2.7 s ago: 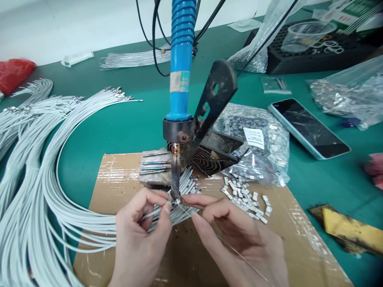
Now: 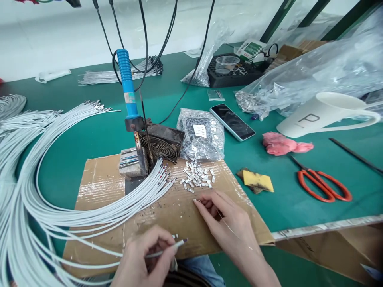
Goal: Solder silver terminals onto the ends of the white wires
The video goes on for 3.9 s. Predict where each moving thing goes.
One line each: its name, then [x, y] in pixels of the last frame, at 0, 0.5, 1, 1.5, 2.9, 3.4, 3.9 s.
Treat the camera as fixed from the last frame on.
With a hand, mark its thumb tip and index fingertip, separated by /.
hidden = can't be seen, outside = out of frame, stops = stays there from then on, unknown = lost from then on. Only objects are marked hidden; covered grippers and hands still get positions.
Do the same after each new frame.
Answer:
white wires with silver terminals: [156, 254] [150, 237] [150, 238] [148, 239] [144, 233] stops
thin solder wire: [230, 230] [199, 229] [200, 233] [200, 233] [194, 226] [201, 225] [191, 238]
left hand: [174, 239]/[174, 250] [166, 222]/[167, 235] [169, 223]/[162, 239] [162, 226]/[161, 239] [165, 221]/[159, 228] [157, 225]/[161, 233] [159, 224]/[161, 234]
right hand: [196, 200]/[197, 205] [169, 221]/[166, 227] [169, 226]/[163, 227] [169, 226]/[163, 233] [165, 223]/[158, 223] [174, 216]/[172, 229] [179, 222]/[161, 222]

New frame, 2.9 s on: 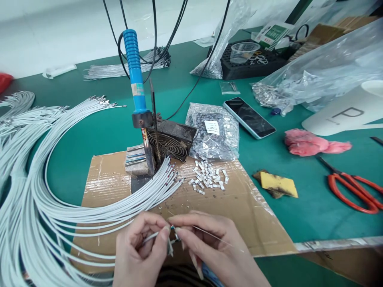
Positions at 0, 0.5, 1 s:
thin solder wire: [207, 233] [214, 232] [204, 246]
left hand: [173, 225]/[167, 232] [165, 228]/[169, 237] [166, 227]/[169, 237]
right hand: [174, 227]/[166, 227] [184, 220]/[181, 234] [190, 227]/[170, 225]

